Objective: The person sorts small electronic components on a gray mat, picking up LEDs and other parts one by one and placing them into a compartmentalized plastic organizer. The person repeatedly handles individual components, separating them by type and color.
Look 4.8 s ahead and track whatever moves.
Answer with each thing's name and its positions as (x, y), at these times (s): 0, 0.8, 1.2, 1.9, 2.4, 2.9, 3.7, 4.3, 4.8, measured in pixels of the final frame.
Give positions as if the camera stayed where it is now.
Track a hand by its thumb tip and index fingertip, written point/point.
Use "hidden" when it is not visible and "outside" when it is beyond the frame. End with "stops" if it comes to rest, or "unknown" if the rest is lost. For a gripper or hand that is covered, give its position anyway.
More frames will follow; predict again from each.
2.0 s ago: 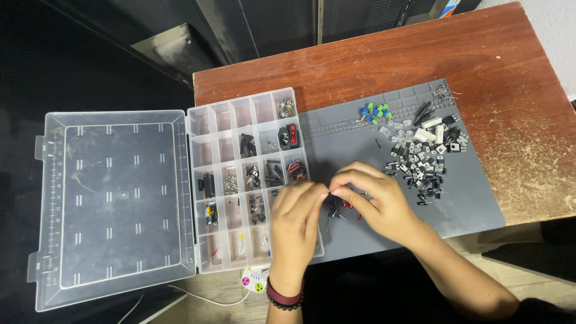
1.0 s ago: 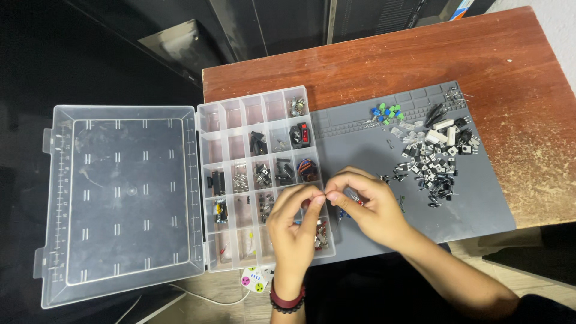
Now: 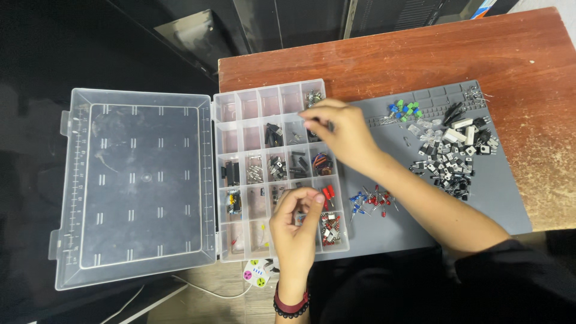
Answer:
small diode with wire leads: hidden hidden (385, 121) (384, 167) (389, 168) stops
left hand: (320, 198)/(320, 198) (379, 187)/(378, 191) (387, 186)/(387, 187) (378, 169)/(382, 163) (384, 172)/(385, 166) (383, 175)/(389, 170) (390, 176)/(389, 162) (388, 174)/(389, 164) (385, 180)/(389, 164)
right hand: (305, 124)/(300, 116) (387, 117)/(386, 113) (391, 120)/(389, 121) (390, 169)/(385, 165) (396, 168)/(392, 161) (399, 166)/(392, 164) (399, 167)/(395, 165) (404, 166)/(396, 165) (400, 170)/(393, 166)

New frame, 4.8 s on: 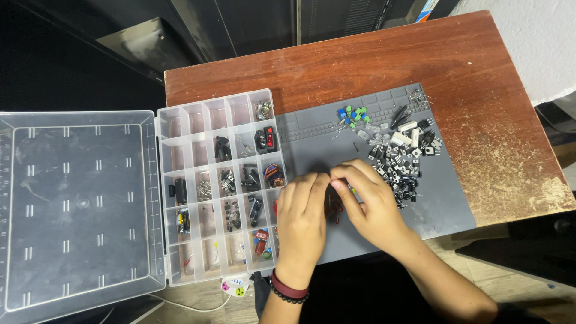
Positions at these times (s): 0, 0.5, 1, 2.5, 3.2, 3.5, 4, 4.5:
small diode with wire leads: (330, 180) (329, 187) (329, 187) (326, 195) (326, 196) (324, 201) (323, 199) (331, 193)
left hand: (323, 192)/(327, 176) (321, 189)/(324, 188) (321, 189)/(324, 185) (320, 200)/(316, 198) (318, 201)/(321, 197) (315, 203)/(321, 202) (317, 201)/(320, 201) (324, 196)/(328, 195)
right hand: (336, 182)/(331, 178) (334, 188)/(331, 182) (333, 191)/(329, 183) (330, 196)/(330, 193) (331, 198)/(326, 194) (331, 202)/(327, 198) (330, 201)/(326, 198) (337, 193)/(337, 194)

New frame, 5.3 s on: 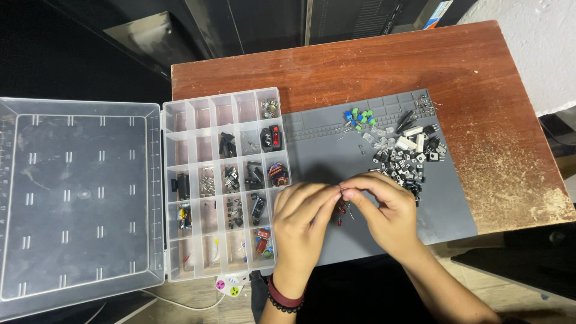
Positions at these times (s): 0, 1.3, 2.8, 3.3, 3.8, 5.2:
small diode with wire leads: (341, 190) (341, 192) (339, 192) (333, 190) (330, 189) (331, 199)
left hand: (334, 196)/(338, 189) (334, 198)/(336, 192) (337, 204)/(332, 193) (324, 197)/(325, 192) (320, 200)/(326, 190) (326, 201)/(330, 199)
right hand: (347, 191)/(343, 188) (348, 186)/(345, 194) (350, 187)/(343, 194) (335, 199)/(333, 183) (333, 193)/(331, 190) (336, 199)/(334, 196)

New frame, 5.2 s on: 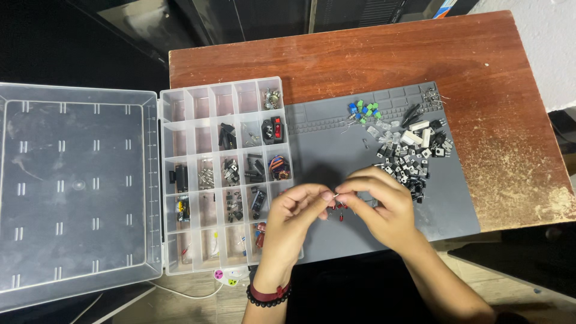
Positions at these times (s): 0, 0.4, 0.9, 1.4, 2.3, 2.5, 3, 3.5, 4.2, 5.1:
small diode with wire leads: (335, 195) (339, 187) (339, 192) (331, 197) (321, 186) (323, 187) (327, 190) (329, 198) (326, 198) (261, 138)
left hand: (329, 196)/(333, 195) (329, 196)/(334, 187) (329, 198)/(334, 192) (325, 193)/(330, 195) (312, 190)/(317, 186) (310, 189)/(314, 188) (315, 194)/(319, 192) (317, 199)/(326, 196) (316, 197)/(319, 196) (285, 215)/(288, 213)
right hand: (340, 196)/(338, 192) (346, 188)/(344, 186) (342, 194)/(340, 193) (339, 200)/(335, 196) (329, 186)/(328, 187) (323, 195)/(323, 187) (331, 193)/(331, 185) (334, 202)/(331, 194) (335, 204)/(332, 196) (268, 140)/(261, 135)

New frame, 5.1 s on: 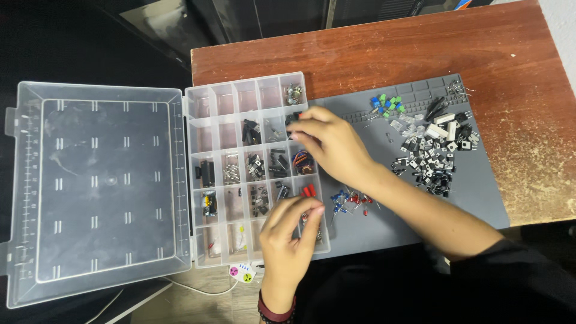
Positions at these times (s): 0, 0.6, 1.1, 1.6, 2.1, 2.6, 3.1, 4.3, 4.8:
small diode with wire leads: (288, 133) (275, 126) hidden hidden hidden hidden hidden hidden hidden
small diode with wire leads: (370, 122) (370, 122) (372, 120) (374, 117) (378, 110) (364, 170) (367, 173) (372, 183) (370, 188)
left hand: (318, 208)/(320, 206) (321, 210)/(323, 208) (352, 207)/(355, 208) (380, 208)/(380, 209) (378, 197)/(377, 196) (364, 173)/(369, 160) (360, 177)/(358, 178) (362, 186)/(369, 184) (362, 191)/(364, 188)
right hand: (295, 135)/(288, 130) (278, 125)/(275, 120) (323, 113)/(322, 110) (378, 116)/(372, 110) (386, 115)/(382, 112) (371, 175)/(363, 171) (371, 180)/(366, 171) (375, 181)/(371, 179) (376, 184)/(370, 181)

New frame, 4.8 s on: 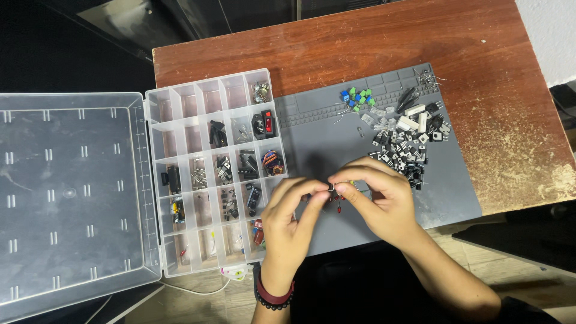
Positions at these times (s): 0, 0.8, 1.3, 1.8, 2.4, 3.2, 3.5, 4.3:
small diode with wire leads: (332, 188) (336, 186) (331, 189) (324, 186) (324, 189) (320, 187) (322, 191) (236, 117)
left hand: (323, 192)/(325, 189) (322, 195)/(332, 194) (321, 198)/(328, 198) (316, 189)/(319, 181) (316, 192)/(323, 187) (319, 193)/(316, 184) (321, 197)/(317, 190) (316, 214)/(316, 207)
right hand: (338, 184)/(332, 181) (337, 187)/(335, 180) (333, 193)/(329, 186) (328, 191)/(333, 186) (329, 191)/(327, 185) (326, 188)/(324, 184) (327, 192)/(326, 186) (252, 119)/(238, 121)

